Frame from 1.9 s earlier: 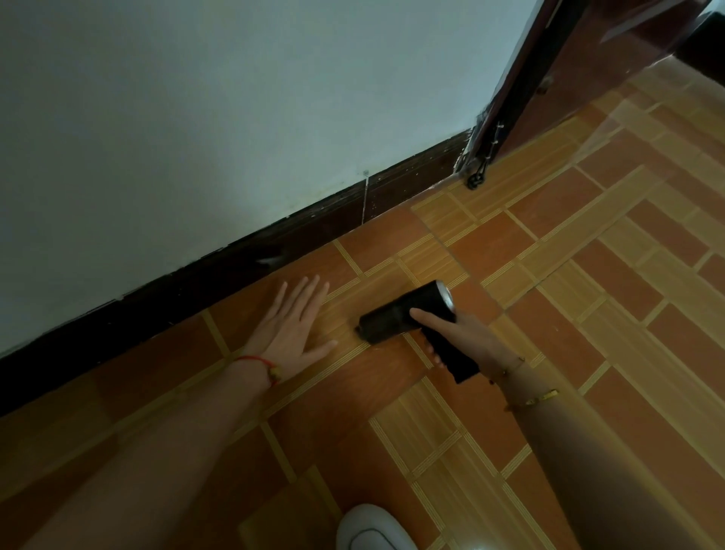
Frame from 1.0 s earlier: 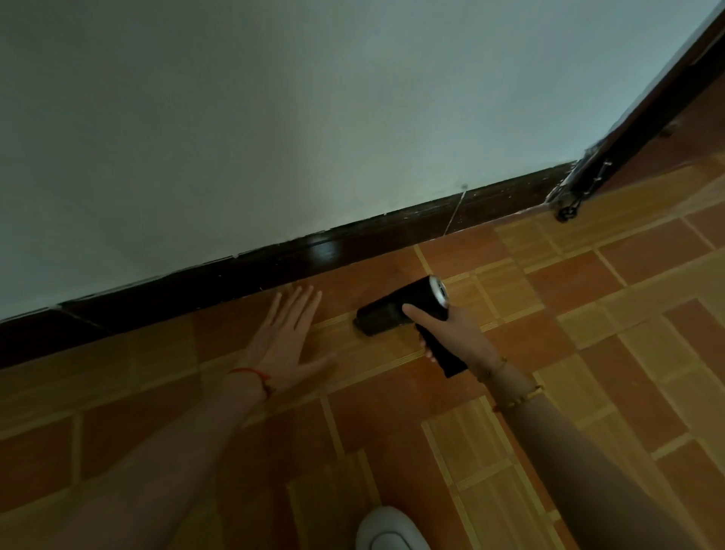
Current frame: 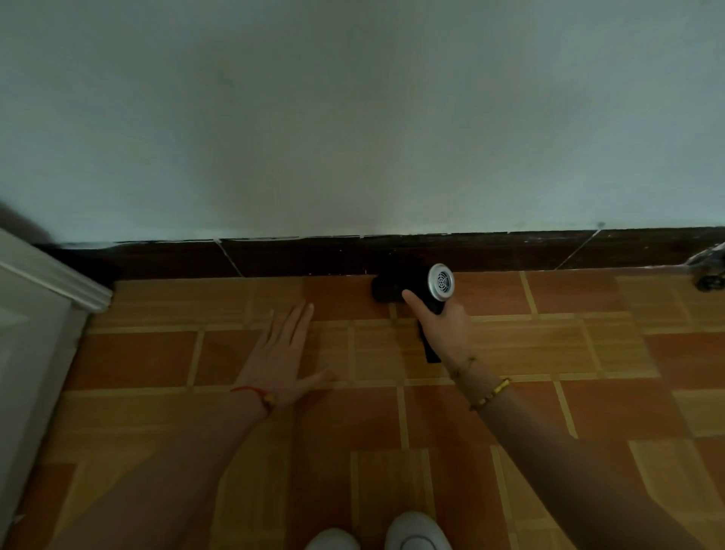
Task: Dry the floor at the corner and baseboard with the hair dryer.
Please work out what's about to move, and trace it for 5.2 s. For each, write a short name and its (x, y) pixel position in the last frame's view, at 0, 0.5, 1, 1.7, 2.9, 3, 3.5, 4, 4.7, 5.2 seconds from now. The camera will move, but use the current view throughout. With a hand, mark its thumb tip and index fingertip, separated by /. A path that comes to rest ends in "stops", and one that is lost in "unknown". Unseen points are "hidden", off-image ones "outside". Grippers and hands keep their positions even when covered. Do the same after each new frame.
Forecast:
black handheld hair dryer: (421, 286) (376, 280) (334, 278) (286, 275) (152, 272) (140, 273) (143, 287) (199, 290) (290, 280) (348, 285)
left hand: (337, 365)/(309, 301) (289, 375)/(251, 318) (247, 391)/(206, 335) (236, 388)/(184, 336) (183, 395)/(131, 356) (182, 397)/(128, 359) (182, 400)/(128, 361) (203, 389)/(150, 344) (265, 362)/(224, 311) (304, 358)/(271, 299)
right hand: (405, 297)/(417, 305) (361, 294)/(381, 288) (317, 294)/(341, 280) (270, 293)/(297, 272) (135, 292)/(168, 269) (124, 293)/(158, 268) (127, 310)/(155, 278) (183, 311)/(212, 275) (276, 298)/(303, 264) (335, 302)/(358, 270)

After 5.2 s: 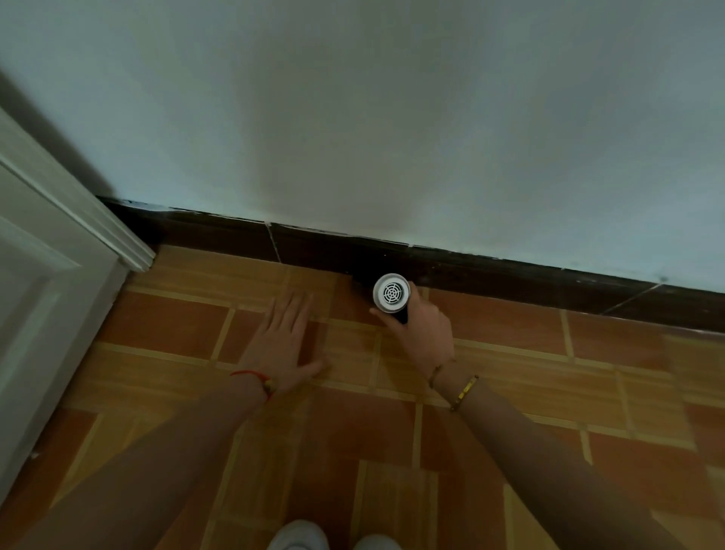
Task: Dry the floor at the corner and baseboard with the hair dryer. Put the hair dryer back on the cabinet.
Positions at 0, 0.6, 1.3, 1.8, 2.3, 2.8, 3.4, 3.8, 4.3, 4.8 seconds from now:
black handheld hair dryer: (386, 291) (436, 310) (475, 316) (519, 321) (549, 323) (520, 321) (578, 325) (601, 333) (536, 327) (425, 313)
left hand: (331, 355)/(307, 291) (362, 364)/(353, 313) (364, 376)/(352, 314) (368, 377)/(353, 313) (373, 374)/(353, 315) (379, 377)/(366, 315) (411, 385)/(406, 324) (434, 380)/(430, 320) (424, 331)/(409, 298) (381, 300)/(385, 304)
right hand: (371, 306)/(399, 278) (425, 326)/(449, 300) (458, 328)/(489, 309) (495, 330)/(531, 319) (525, 329)/(564, 326) (502, 330)/(537, 323) (553, 331)/(581, 337) (575, 331)/(599, 345) (526, 327)/(519, 346) (429, 313)/(409, 331)

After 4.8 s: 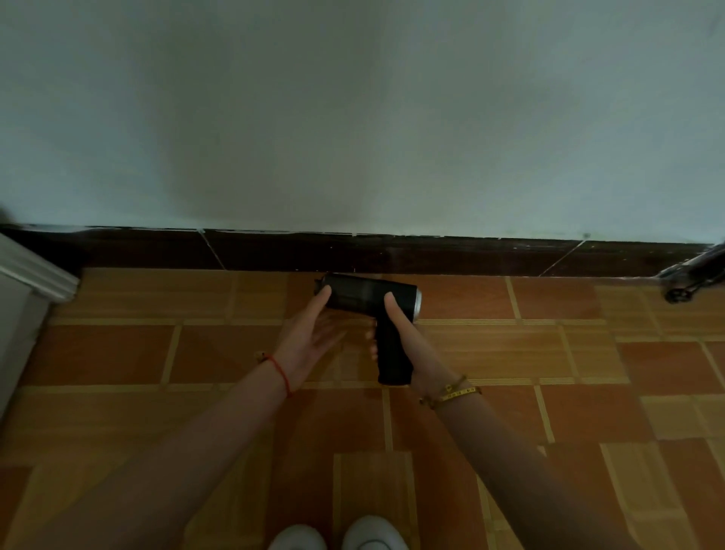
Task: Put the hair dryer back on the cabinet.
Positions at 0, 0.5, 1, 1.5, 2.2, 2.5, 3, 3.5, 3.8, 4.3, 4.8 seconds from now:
black handheld hair dryer: (377, 299) (338, 297) (334, 224) hidden hidden hidden hidden hidden hidden hidden hidden
left hand: (331, 293)/(338, 297) (295, 292)/(302, 293) (256, 220)/(269, 226) unknown
right hand: (380, 299)/(364, 320) (343, 299)/(331, 325) (343, 219)/(329, 276) unknown

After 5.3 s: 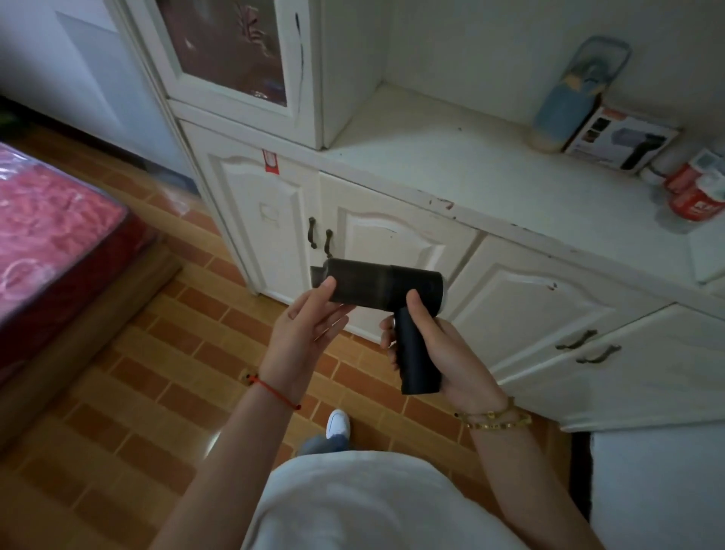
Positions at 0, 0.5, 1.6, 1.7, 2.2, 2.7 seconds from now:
black handheld hair dryer: (392, 289) (362, 275) (400, 102) (409, 88) (418, 72) (416, 79)
left hand: (335, 285)/(350, 288) (306, 263)/(322, 268) (365, 86)/(372, 102) (380, 77)/(384, 90) (401, 73)/(404, 64) (396, 83)/(402, 80)
right hand: (403, 292)/(377, 329) (372, 278)/(352, 316) (404, 116)/(400, 132) (414, 102)/(408, 117) (422, 83)/(422, 108) (422, 89)/(429, 102)

